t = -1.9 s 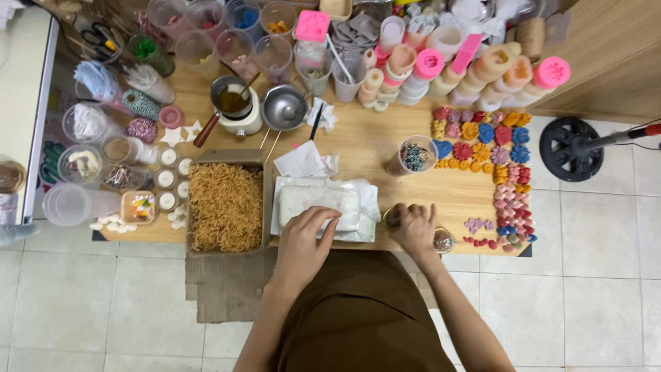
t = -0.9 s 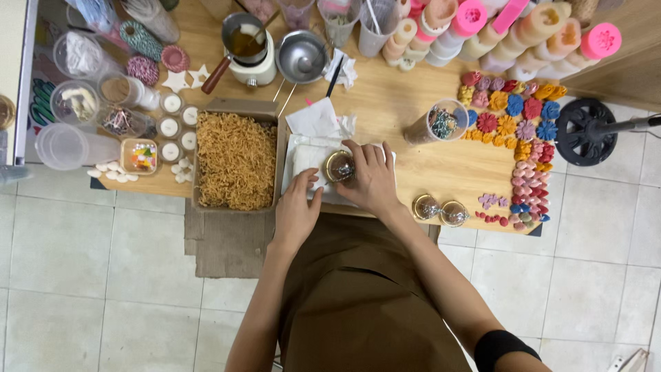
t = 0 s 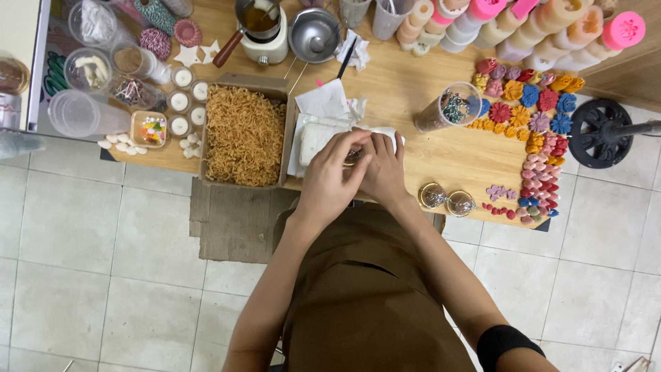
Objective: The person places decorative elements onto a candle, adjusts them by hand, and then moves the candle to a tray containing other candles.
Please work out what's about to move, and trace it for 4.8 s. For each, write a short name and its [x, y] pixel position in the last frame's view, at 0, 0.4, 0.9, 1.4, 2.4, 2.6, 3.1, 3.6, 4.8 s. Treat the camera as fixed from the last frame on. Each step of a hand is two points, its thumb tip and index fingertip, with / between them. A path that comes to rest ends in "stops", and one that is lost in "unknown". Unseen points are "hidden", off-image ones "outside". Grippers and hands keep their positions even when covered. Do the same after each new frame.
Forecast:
gold-lidded candle jar with twine bow: [353, 156] [351, 143] [348, 148] [349, 148] [351, 148] [348, 147] [347, 148] [348, 150] [351, 156]
left hand: [369, 157]/[366, 132] [341, 158]/[335, 131] [343, 171]/[338, 134] [348, 169]/[342, 133] [350, 168]/[345, 132] [351, 167]/[346, 134] [349, 165]/[346, 134] [349, 168]/[348, 136] [346, 172]/[348, 137]
right hand: [342, 169]/[359, 128] [361, 169]/[366, 126] [364, 162]/[364, 133] [364, 160]/[364, 138] [362, 158]/[361, 132] [367, 153]/[366, 145] [362, 153]/[362, 148] [364, 160]/[362, 135] [360, 174]/[359, 141]

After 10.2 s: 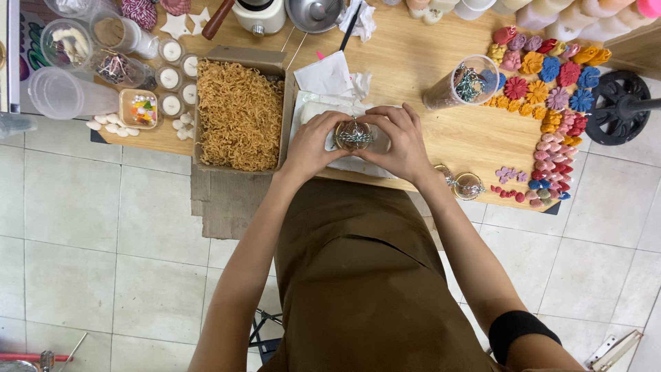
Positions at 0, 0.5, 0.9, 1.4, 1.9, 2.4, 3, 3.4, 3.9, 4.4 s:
right hand: [356, 155]/[361, 120] [354, 153]/[363, 120] [362, 151]/[365, 123] [360, 153]/[362, 123] [366, 137]/[368, 114] [373, 119]/[362, 115] [374, 128]/[368, 123] [366, 136]/[365, 122] [369, 146]/[367, 132] [376, 142]/[379, 133]

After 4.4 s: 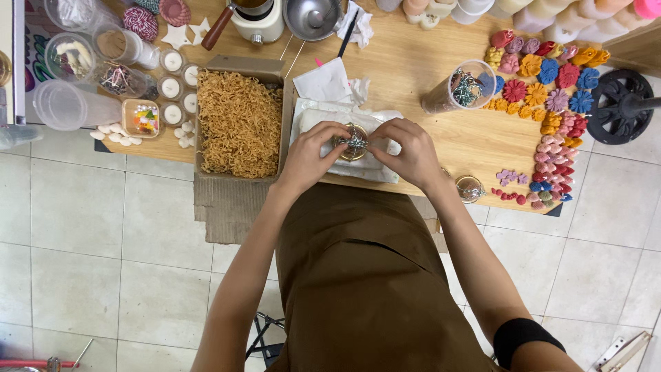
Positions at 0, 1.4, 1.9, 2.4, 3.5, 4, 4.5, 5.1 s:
left hand: [346, 147]/[347, 136] [346, 142]/[344, 137] [345, 140]/[344, 135] [347, 147]/[343, 140] [333, 160]/[322, 127] [330, 159]/[327, 143] [352, 178]/[334, 157] [370, 164]/[326, 130]
right hand: [372, 148]/[375, 139] [368, 143]/[372, 139] [372, 140]/[373, 135] [373, 137]/[374, 127] [371, 148]/[373, 136] [373, 152]/[375, 147] [374, 156]/[378, 152] [381, 161]/[384, 150]

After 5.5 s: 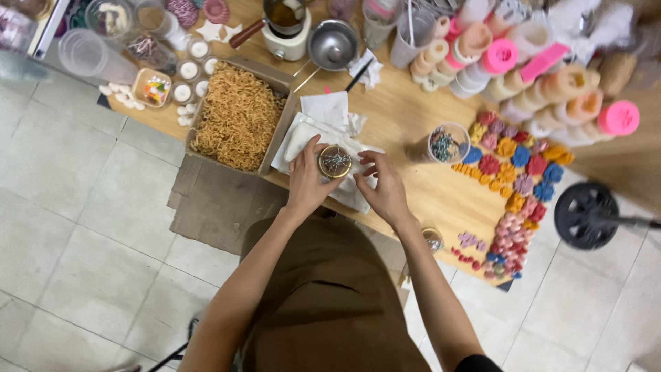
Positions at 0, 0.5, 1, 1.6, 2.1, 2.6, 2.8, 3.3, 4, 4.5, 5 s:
gold-lidded candle jar with twine bow: [335, 161] [237, 197] outside outside outside outside outside outside outside outside outside
left hand: [344, 178]/[318, 135] [266, 212]/[212, 159] [29, 229]/outside outside outside outside outside outside outside outside outside
right hand: [357, 177]/[362, 155] [278, 210]/[271, 172] outside outside outside outside outside [20, 15]/outside [9, 13]/outside outside outside

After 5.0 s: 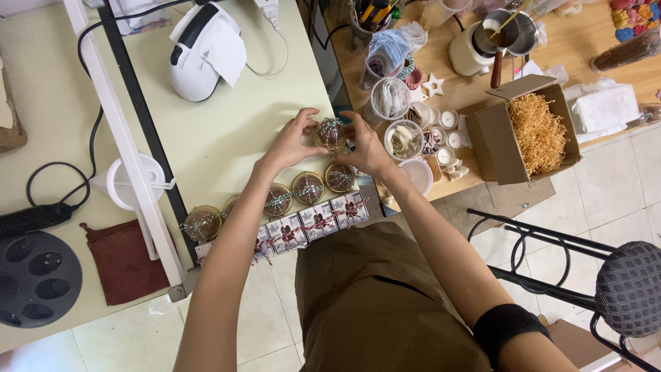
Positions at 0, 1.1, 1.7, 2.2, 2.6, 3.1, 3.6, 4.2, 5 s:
gold-lidded candle jar with twine bow: [637, 124] [637, 124] [637, 124] [637, 124] [637, 124] [637, 124] [637, 124] [650, 124] outside
left hand: [327, 153]/[317, 111] [322, 159]/[319, 113] [321, 158]/[318, 108] [314, 154]/[310, 102] [517, 208]/[532, 181] outside outside outside outside
right hand: [337, 155]/[344, 113] [350, 146]/[350, 115] [351, 147]/[348, 117] [415, 180]/[412, 152] [529, 234]/[530, 209] outside outside [652, 136]/[660, 111] outside

